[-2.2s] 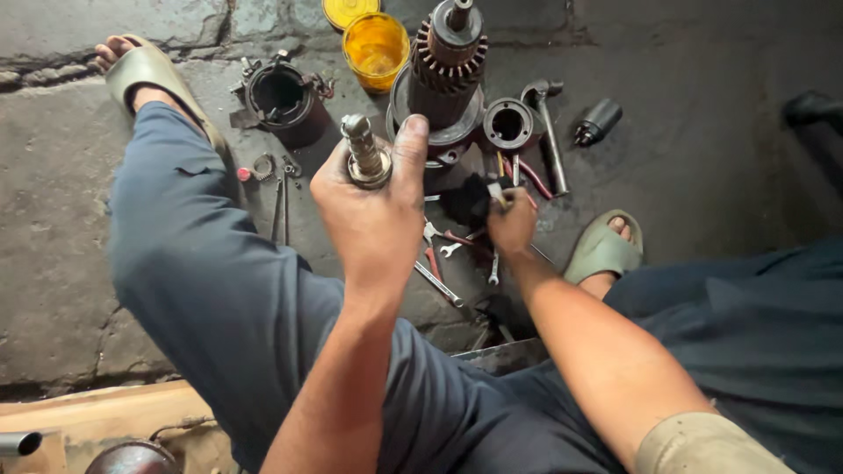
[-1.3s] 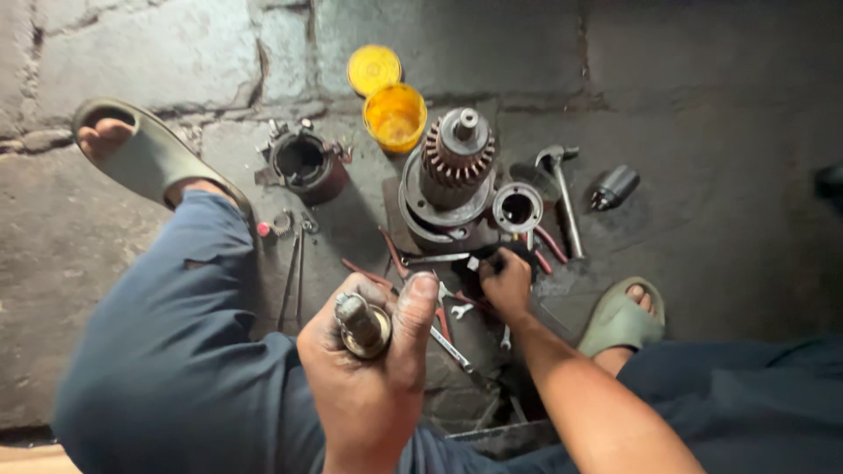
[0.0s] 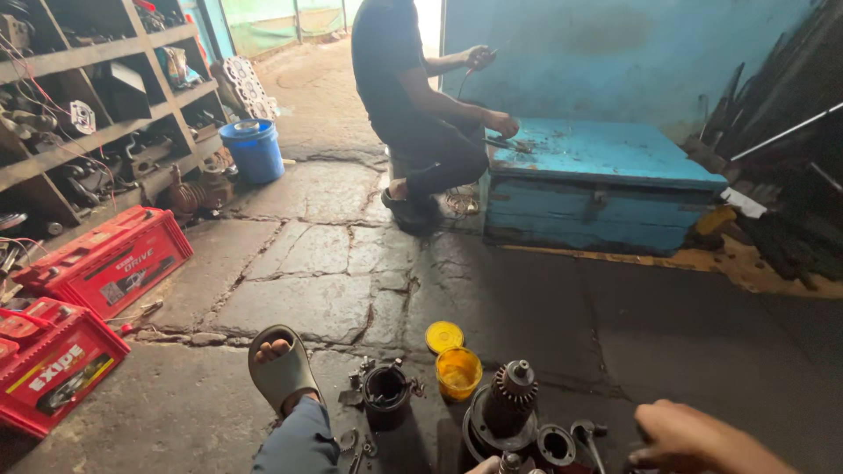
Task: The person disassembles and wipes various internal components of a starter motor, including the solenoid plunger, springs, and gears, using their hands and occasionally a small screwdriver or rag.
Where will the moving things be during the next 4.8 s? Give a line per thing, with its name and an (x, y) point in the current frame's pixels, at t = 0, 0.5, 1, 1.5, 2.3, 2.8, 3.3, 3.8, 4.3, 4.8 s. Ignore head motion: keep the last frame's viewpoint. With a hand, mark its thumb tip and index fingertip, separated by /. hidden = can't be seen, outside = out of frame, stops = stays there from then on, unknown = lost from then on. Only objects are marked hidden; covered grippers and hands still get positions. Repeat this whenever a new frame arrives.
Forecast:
solenoid plunger with spring: hidden (495, 446) (504, 462) outside outside outside outside outside outside outside
flat metal scraper blade: hidden (588, 429) (555, 470) (542, 472) outside outside outside outside (574, 442) (515, 459)
right hand: (660, 460)/(640, 427) outside/(569, 407) outside/(566, 464) outside/(554, 470) outside outside outside outside (571, 458)/(559, 444) outside/(516, 466)

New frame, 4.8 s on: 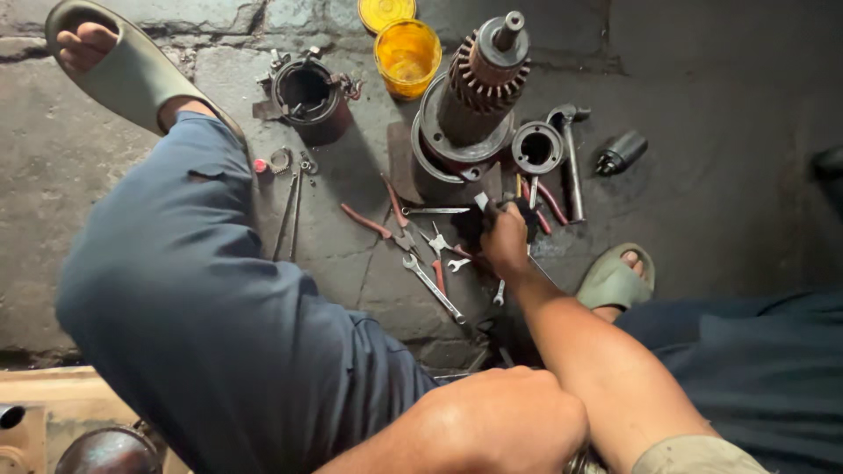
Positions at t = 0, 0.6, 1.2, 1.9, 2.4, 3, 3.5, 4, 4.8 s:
solenoid plunger with spring: (580, 462) (591, 447) (606, 427) (528, 397) (549, 418) (546, 397) (504, 377) (483, 374) (551, 452)
flat metal scraper blade: (485, 205) (485, 213) (516, 191) (690, 389) outside (596, 462) (543, 428) (501, 424) outside
left hand: (545, 464)/(530, 453) (538, 431)/(519, 437) (597, 440)/(571, 413) (618, 405)/(541, 420) (582, 424)/(549, 414) (559, 403)/(539, 387) (556, 339)/(499, 364) (525, 318)/(482, 357) (575, 449)/(595, 380)
right hand: (490, 227)/(485, 212) (488, 222)/(480, 224) (524, 196)/(520, 198) (752, 402)/(688, 368) outside (673, 457)/(620, 453) (598, 456)/(560, 428) (548, 473)/(520, 429) outside

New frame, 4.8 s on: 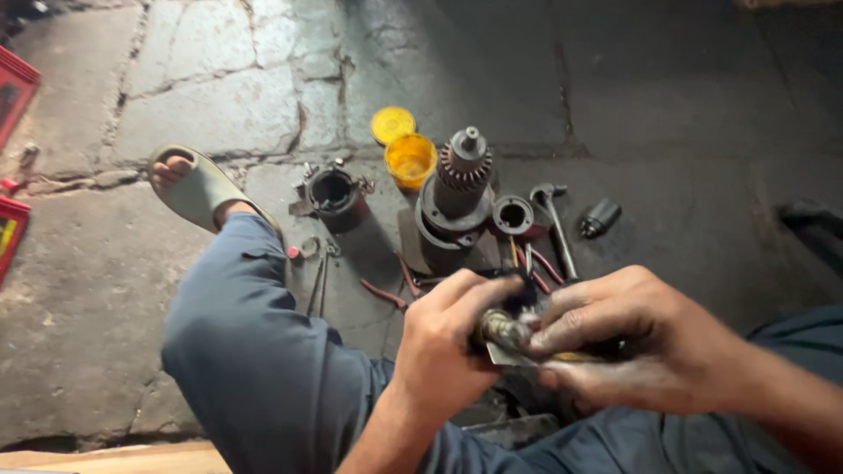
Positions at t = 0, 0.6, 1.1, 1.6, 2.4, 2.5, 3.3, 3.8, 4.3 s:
solenoid plunger with spring: (497, 328) (498, 329) (491, 309) (492, 299) (459, 287) (445, 279) (418, 251) (427, 249) (426, 248)
flat metal scraper blade: (514, 357) (522, 357) (507, 336) (502, 331) (526, 324) (559, 284) (498, 270) (489, 266) (488, 266)
left hand: (515, 333)/(508, 274) (533, 309)/(499, 325) (510, 267)/(493, 294) (508, 256)/(494, 283) (486, 248)/(465, 283) (477, 247)/(459, 286) (455, 228)/(445, 258) stops
right hand: (556, 373)/(536, 351) (562, 378)/(536, 356) (531, 371)/(520, 345) (521, 366)/(518, 335) (539, 348)/(545, 315) (559, 284)/(566, 262) (498, 257)/(493, 264) (488, 258)/(486, 270) (487, 260)/(487, 272)

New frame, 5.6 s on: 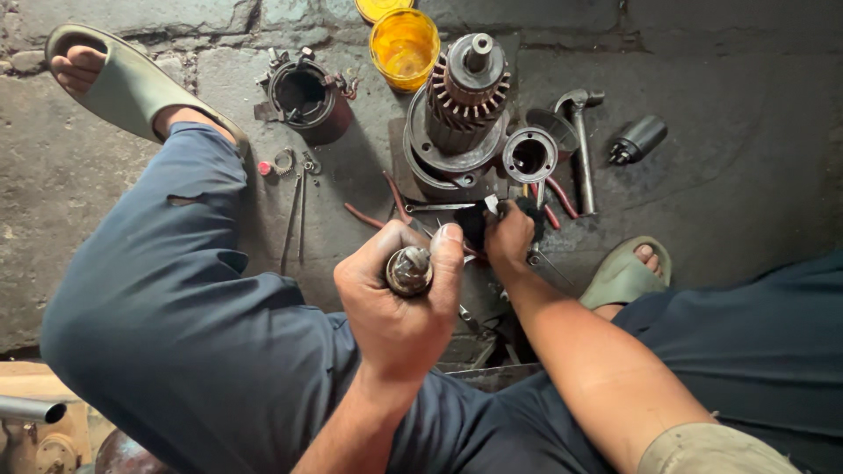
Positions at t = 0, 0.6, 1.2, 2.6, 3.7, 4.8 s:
solenoid plunger with spring: (410, 270) (407, 271) (415, 300) (437, 339) (479, 343) (453, 319)
flat metal scraper blade: (494, 205) (503, 197) (542, 186) (510, 392) (526, 379) (499, 357)
left hand: (453, 229)/(427, 277) (450, 230)/(423, 276) (460, 260)/(428, 305) (510, 366)/(500, 376) (540, 376)/(561, 361) (506, 333)/(515, 338)
right hand: (488, 212)/(497, 210) (504, 201)/(504, 209) (537, 191)/(536, 200) (567, 434)/(499, 385) (581, 416)/(520, 376) (541, 398)/(498, 354)

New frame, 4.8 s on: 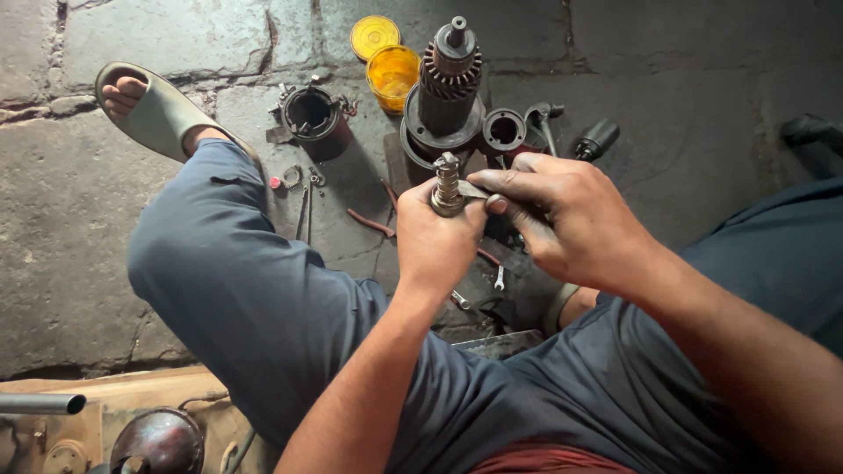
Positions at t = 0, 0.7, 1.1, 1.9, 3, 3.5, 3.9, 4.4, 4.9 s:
solenoid plunger with spring: (447, 192) (461, 197) (476, 216) (460, 206) (455, 192) (452, 171) (434, 176) (435, 195) (420, 170)
flat metal scraper blade: (476, 191) (489, 190) (509, 217) (485, 207) (491, 161) (481, 178) (474, 188) stops
left hand: (480, 196)/(486, 201) (498, 210)/(508, 205) (520, 241)/(519, 243) (503, 234)/(493, 241) (499, 195)/(485, 200) (462, 170)/(470, 159) (432, 153)/(468, 133) (419, 150)/(443, 143) (396, 144)/(439, 135)
right hand: (502, 210)/(473, 178) (534, 212)/(488, 171) (530, 232)/(496, 201) (506, 219)/(490, 195) (512, 177)/(506, 171) (501, 203)/(498, 197) (493, 214)/(499, 221) (514, 215)/(518, 217) (536, 212)/(541, 210)

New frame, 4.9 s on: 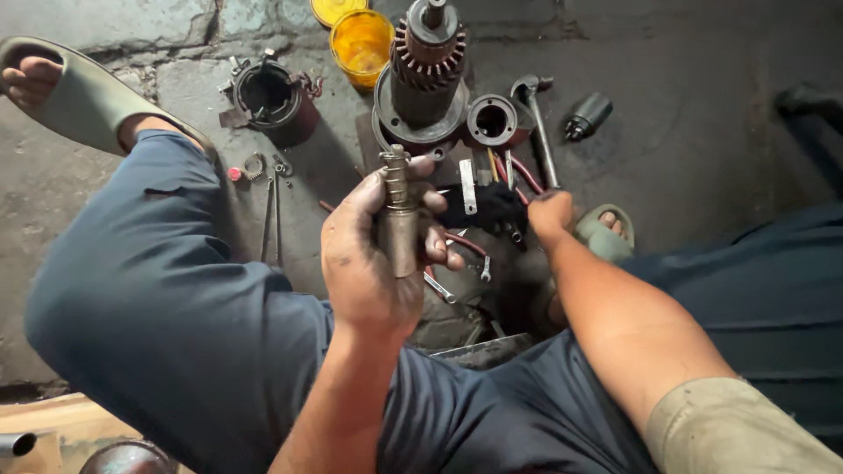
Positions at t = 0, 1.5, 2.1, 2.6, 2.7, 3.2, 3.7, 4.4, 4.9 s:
solenoid plunger with spring: (399, 215) (389, 269) (413, 308) (419, 287) (421, 287) (427, 281) (430, 284) (429, 279) (428, 287)
small screwdriver with yellow handle: (499, 166) (744, 69) (511, 282) (543, 267) (542, 268) (543, 272) (543, 273) (526, 276) (522, 285)
left hand: (365, 183)/(424, 165) (355, 237)/(395, 228) (400, 284)/(418, 260) (404, 282)/(414, 241) (408, 281)/(418, 243) (422, 273)/(419, 254) (427, 282)/(419, 268) (412, 280)/(405, 273) (435, 283)/(414, 281)
right hand: (536, 204)/(542, 201) (706, 61)/(672, 61) (563, 334)/(502, 256) (605, 295)/(561, 246) (601, 299)/(560, 250) (650, 336)/(584, 261) (661, 337)/(585, 259) (639, 348)/(562, 264) (636, 362)/(557, 272)

